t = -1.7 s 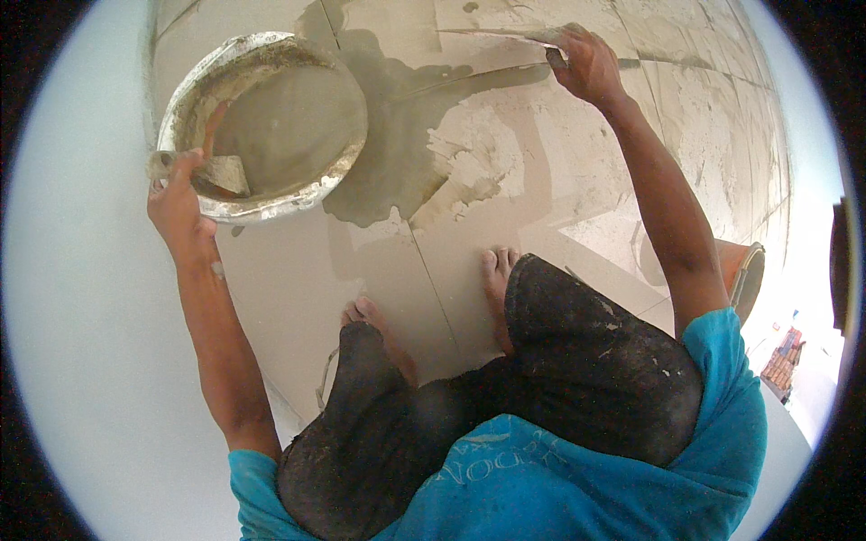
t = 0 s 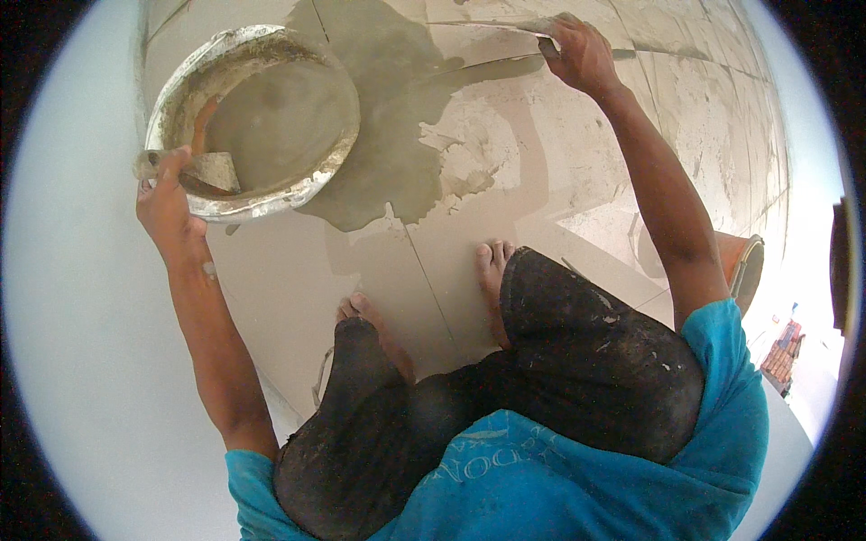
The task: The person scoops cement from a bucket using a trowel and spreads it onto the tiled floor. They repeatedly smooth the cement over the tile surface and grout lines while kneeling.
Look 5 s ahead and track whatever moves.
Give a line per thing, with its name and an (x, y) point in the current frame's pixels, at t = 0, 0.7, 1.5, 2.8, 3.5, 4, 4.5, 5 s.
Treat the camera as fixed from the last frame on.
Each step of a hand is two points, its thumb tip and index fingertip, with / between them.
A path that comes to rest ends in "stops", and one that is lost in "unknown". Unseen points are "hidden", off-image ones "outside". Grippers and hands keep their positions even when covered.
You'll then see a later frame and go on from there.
right hand: (545, 37)/(536, 25) (544, 37)/(534, 24) (545, 38)/(539, 24) (551, 40)/(536, 27) (548, 34)/(542, 26) (550, 35)/(543, 26) (550, 37)/(550, 33) (549, 38)/(552, 35)

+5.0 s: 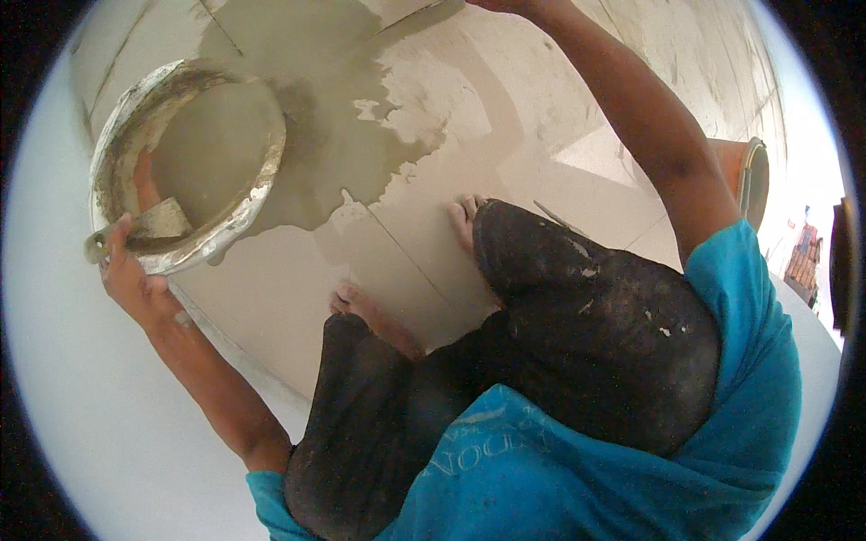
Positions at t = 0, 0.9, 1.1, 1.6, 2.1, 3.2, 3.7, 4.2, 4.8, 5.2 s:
left hand: (130, 222)/(119, 217) (127, 220)/(118, 216) (126, 216)/(120, 214) (126, 217)/(120, 218) (126, 218)/(121, 216) (122, 220)/(118, 218) (122, 220)/(117, 216) (117, 216)/(119, 219) (120, 229)/(112, 219) (112, 239)/(113, 219)

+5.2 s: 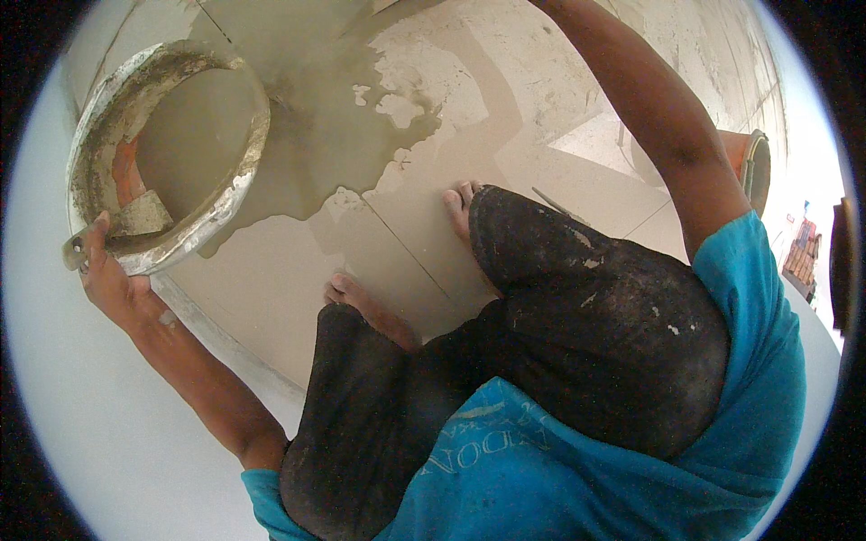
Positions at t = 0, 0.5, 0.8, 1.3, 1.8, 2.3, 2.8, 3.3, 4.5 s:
cement-coated bucket: (169, 156) (169, 154) (170, 156) (170, 156) (169, 155) (167, 155) (168, 155) (180, 167) (239, 281)
small metal putty trowel: (122, 227) (121, 226) (123, 225) (122, 225) (120, 227) (118, 228) (118, 228) (145, 238) (228, 334)
left hand: (95, 235)/(98, 214) (104, 214)/(102, 211) (108, 214)/(103, 211) (71, 220)/(103, 206) (76, 217)/(100, 211) (91, 253)/(94, 216) (106, 215)/(100, 217) (122, 229)/(128, 224) (205, 339)/(212, 335)

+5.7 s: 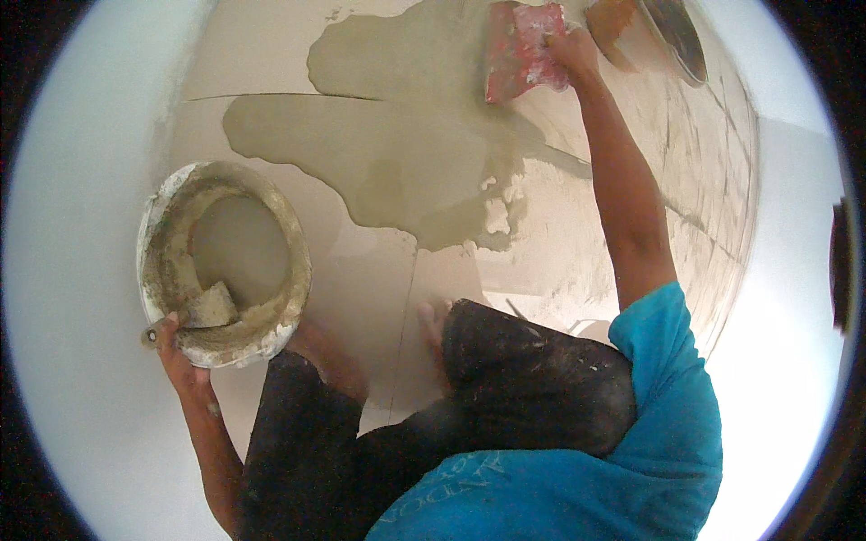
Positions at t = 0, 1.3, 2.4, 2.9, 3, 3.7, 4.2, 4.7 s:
cement-coated bucket: (225, 264) (242, 254) (237, 236) (233, 235) (232, 239) (232, 239) (225, 237) (225, 239)
small metal putty trowel: (192, 315) (203, 302) (200, 282) stops
red plastic spreader: (526, 51) (222, 105) (479, 263) (392, 222) (387, 211) (528, 277) (484, 219) (468, 172)
left hand: (171, 316)/(175, 299) (189, 313)/(186, 310) (188, 293)/(189, 287) (186, 290)/(192, 281) stops
right hand: (543, 39)/(557, 41) (233, 70)/(225, 68) (505, 303)/(477, 289) (397, 267)/(374, 241) (384, 256)/(367, 228) (541, 315)/(520, 292) (501, 264)/(474, 240) (486, 208)/(450, 187)

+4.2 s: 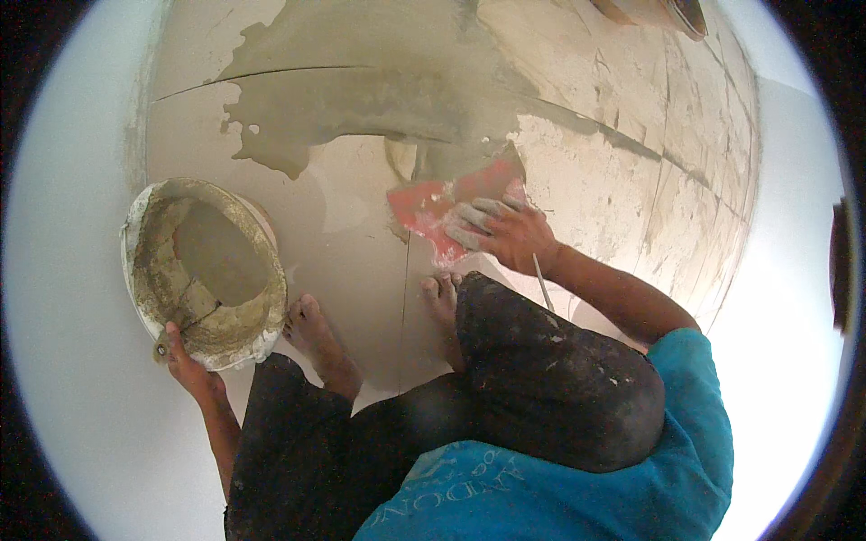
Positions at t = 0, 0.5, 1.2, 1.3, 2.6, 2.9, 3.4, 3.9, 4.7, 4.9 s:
cement-coated bucket: (204, 273) (204, 275) (205, 272) (205, 271) (200, 275) (206, 274) (207, 279) (208, 282) (216, 292) (223, 292)
red plastic spreader: (456, 206) (429, 159) (431, 101) (433, 97) (537, 67) (643, 126) (566, 43) (521, 13) outside outside
left hand: (172, 327)/(175, 320) (172, 328)/(175, 319) (173, 325)/(177, 316) (172, 325)/(176, 315) (172, 325)/(171, 318) (176, 323)/(169, 328) (177, 328)/(167, 336) stops
right hand: (484, 248)/(450, 229) (456, 192)/(414, 177) (458, 124)/(422, 108) (463, 119)/(425, 102) (564, 101)/(551, 69) (653, 123)/(660, 115) (586, 43)/(595, 40) (545, 6)/(543, 4) outside outside

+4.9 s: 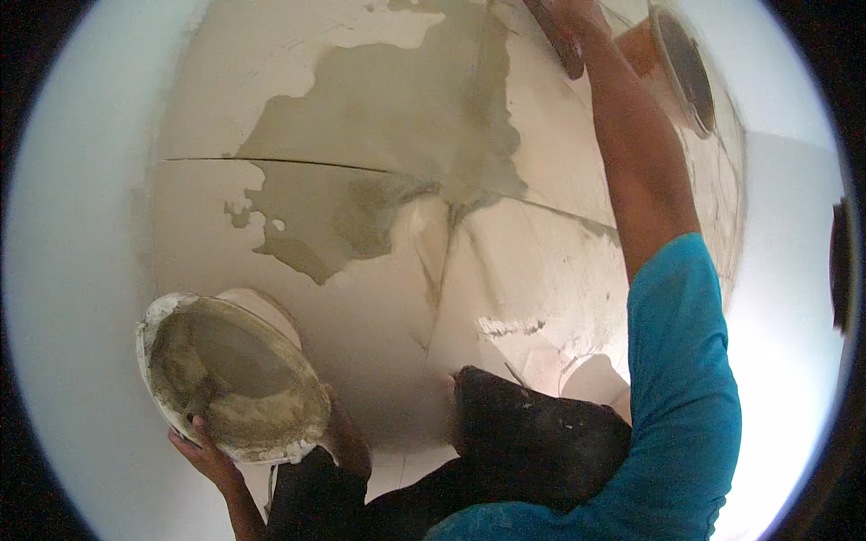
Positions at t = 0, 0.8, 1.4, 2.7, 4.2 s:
cement-coated bucket: (234, 376) (235, 377) (234, 356) (236, 364) (224, 360)
red plastic spreader: (558, 35) (439, 51) (324, 92) (543, 50) (471, 325)
right hand: (534, 8)/outside outside (366, 61)/(347, 47) (503, 1)/(531, 5) (501, 358)/(474, 354)

